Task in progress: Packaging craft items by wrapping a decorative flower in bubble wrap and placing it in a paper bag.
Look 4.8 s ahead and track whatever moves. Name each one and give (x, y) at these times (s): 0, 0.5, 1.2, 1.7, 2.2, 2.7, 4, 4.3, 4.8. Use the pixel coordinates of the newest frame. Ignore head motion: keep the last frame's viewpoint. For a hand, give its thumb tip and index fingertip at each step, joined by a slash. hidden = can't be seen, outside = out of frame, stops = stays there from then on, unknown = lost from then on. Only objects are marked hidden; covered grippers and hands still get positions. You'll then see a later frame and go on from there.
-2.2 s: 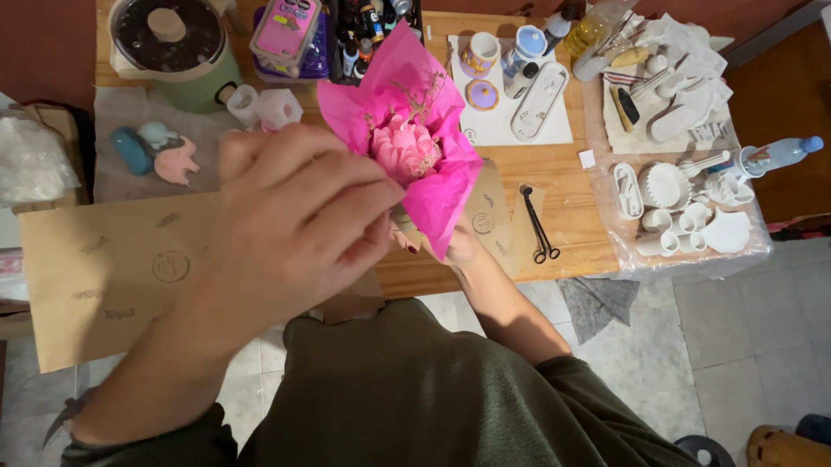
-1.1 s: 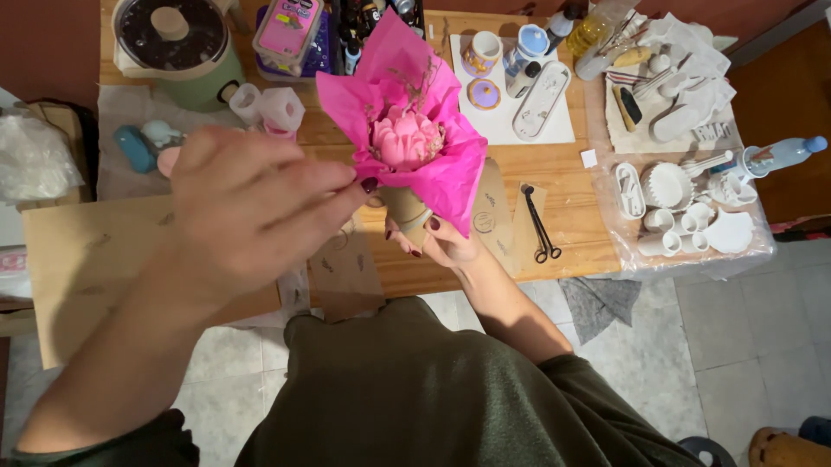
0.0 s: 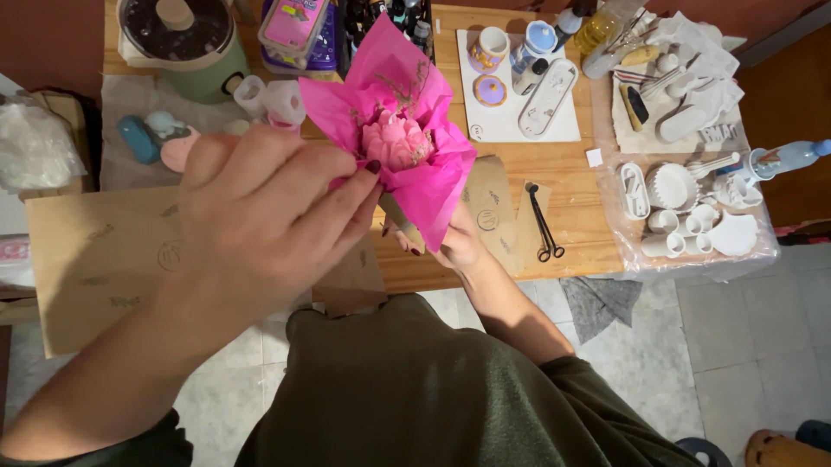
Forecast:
pink flower bouquet in kraft paper cone: (396, 144) (390, 140) (401, 146) (400, 143) (391, 145) (382, 137) (380, 140) (373, 135) (372, 124)
left hand: (365, 192)/(363, 175) (357, 188)/(357, 170) (340, 188)/(329, 178) (328, 196)/(320, 194) (343, 212)/(355, 196) (388, 222)/(371, 204) (352, 202)/(380, 180) (362, 209)/(375, 173) (388, 198)/(368, 148)
right hand: (427, 224)/(397, 194) (427, 227)/(407, 222) (435, 222)/(394, 192) (436, 218)/(395, 193) (426, 225)/(398, 185) (415, 219)/(403, 192) (418, 221)/(397, 191) (413, 222)/(389, 197) (393, 211)/(389, 185)

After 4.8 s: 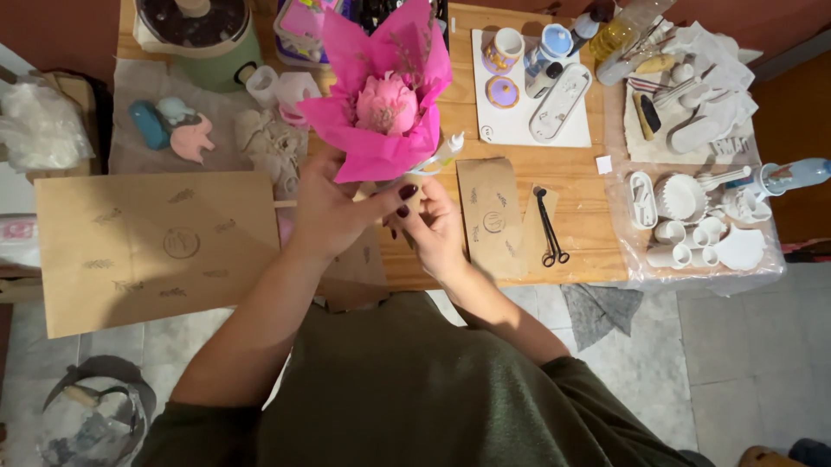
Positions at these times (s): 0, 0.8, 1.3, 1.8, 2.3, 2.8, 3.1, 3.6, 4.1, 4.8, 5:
pink flower bouquet in kraft paper cone: (386, 119) (391, 127) (401, 126) (395, 106) (395, 112) (400, 114) (399, 117) (409, 178) (402, 200) stops
left hand: (399, 195)/(381, 143) (399, 188)/(390, 168) (417, 210)/(390, 134) (420, 179)/(402, 114) (417, 168)/(404, 80) (426, 165)/(410, 72) (415, 191)/(418, 131) (417, 225)/(408, 172) (418, 234)/(398, 195) (413, 232)/(391, 204) (413, 232)/(390, 197)
right hand: (402, 208)/(399, 181) (400, 214)/(396, 187) (406, 216)/(397, 186) (403, 229)/(382, 215) (421, 247)/(407, 246) (426, 240)/(426, 252) (463, 189)/(447, 202) (439, 195)/(432, 185) (427, 204)/(418, 200) (432, 199)/(416, 209) (430, 198)/(415, 211)

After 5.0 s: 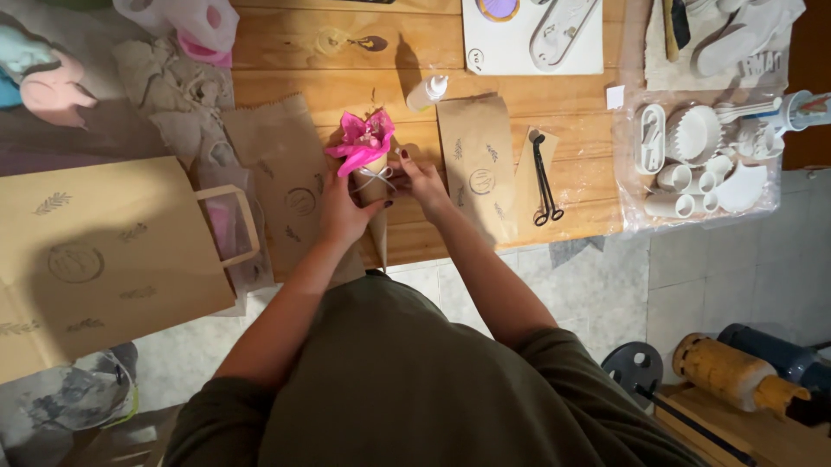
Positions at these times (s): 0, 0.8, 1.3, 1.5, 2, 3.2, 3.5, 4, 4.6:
small stamped kraft paper bag: (479, 166) (479, 166) (479, 166) (479, 166) (475, 171) (480, 173) (504, 178) (562, 202) (512, 179)
left hand: (386, 203)/(354, 161) (374, 233)/(333, 177) (396, 276)/(382, 229) (429, 280)/(427, 247) (484, 266)/(489, 239) (488, 245)/(502, 225) (503, 227)/(522, 205) (584, 168)/(602, 128) (522, 240)/(537, 228)
right hand: (405, 154)/(387, 168) (453, 234)/(432, 235) (486, 278)/(480, 269) (515, 243)/(523, 236) (498, 227)/(501, 227) (512, 233)/(507, 226) (539, 230)/(535, 210) (611, 211)/(638, 173) (535, 204)/(532, 191)

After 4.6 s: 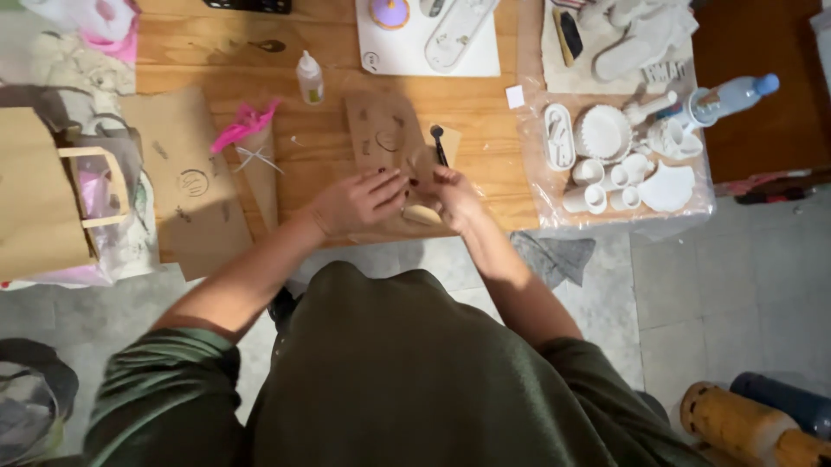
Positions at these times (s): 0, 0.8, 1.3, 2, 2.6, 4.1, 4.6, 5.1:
small stamped kraft paper bag: (390, 153) (372, 171) stops
gray-blue ribbon: hidden hidden hidden hidden hidden outside (290, 366) (299, 316)
left hand: (388, 203)/(401, 190) (255, 367)/(240, 344) outside outside outside outside (280, 385)/(280, 380) (267, 296)/(284, 322)
right hand: (422, 183)/(419, 172) (404, 195)/(413, 186) outside outside outside outside (312, 384)/(311, 363) (310, 335)/(319, 320)

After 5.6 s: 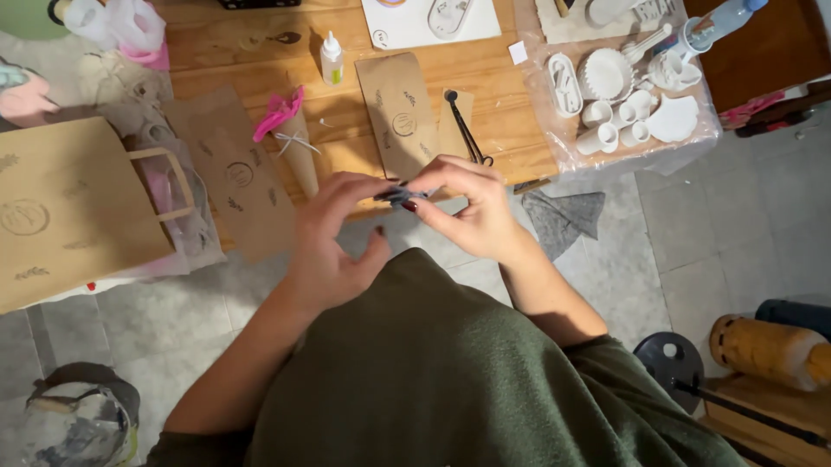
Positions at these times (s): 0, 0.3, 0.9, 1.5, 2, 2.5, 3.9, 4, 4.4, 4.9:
gray-blue ribbon: (400, 197) (403, 206) (392, 222) (400, 238) (366, 221) (370, 210) (368, 115) stops
left hand: (375, 219)/(386, 184) (379, 214)/(380, 195) (374, 229)/(380, 214) (395, 254)/(399, 242) (365, 225)/(361, 208) (364, 215)/(368, 202) (368, 127)/(368, 111) (369, 129)/(368, 99) (413, 169)/(420, 146) (577, 238)/(592, 230)
right hand: (415, 207)/(414, 192) (418, 212)/(409, 173) (446, 175)/(438, 188) (432, 166)/(432, 159) (413, 248)/(406, 249) (379, 247)/(368, 206) (462, 310)/(456, 314) (463, 311)/(458, 314) (469, 320)/(465, 319) (554, 326)/(549, 332)

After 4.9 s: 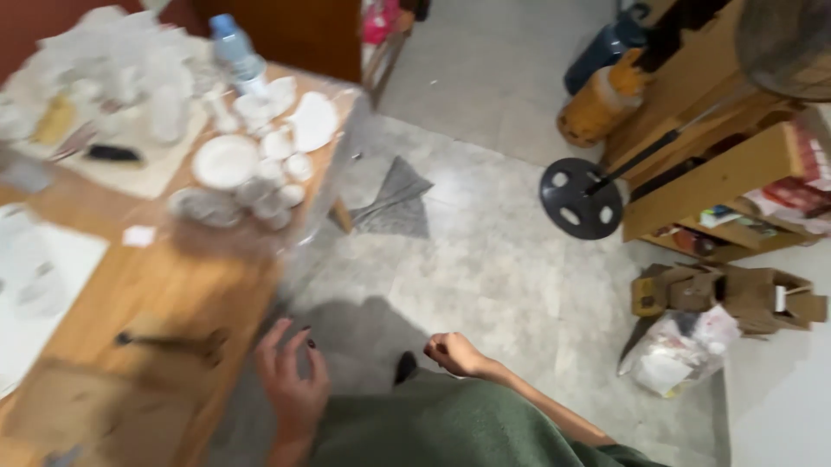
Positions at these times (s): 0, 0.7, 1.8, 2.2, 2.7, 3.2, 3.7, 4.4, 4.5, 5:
left hand: (307, 345)/(303, 332) (431, 73)/(435, 59) outside outside outside outside outside outside outside outside
right hand: (429, 347)/(433, 354) (490, 169)/(486, 171) outside outside outside outside outside outside stops

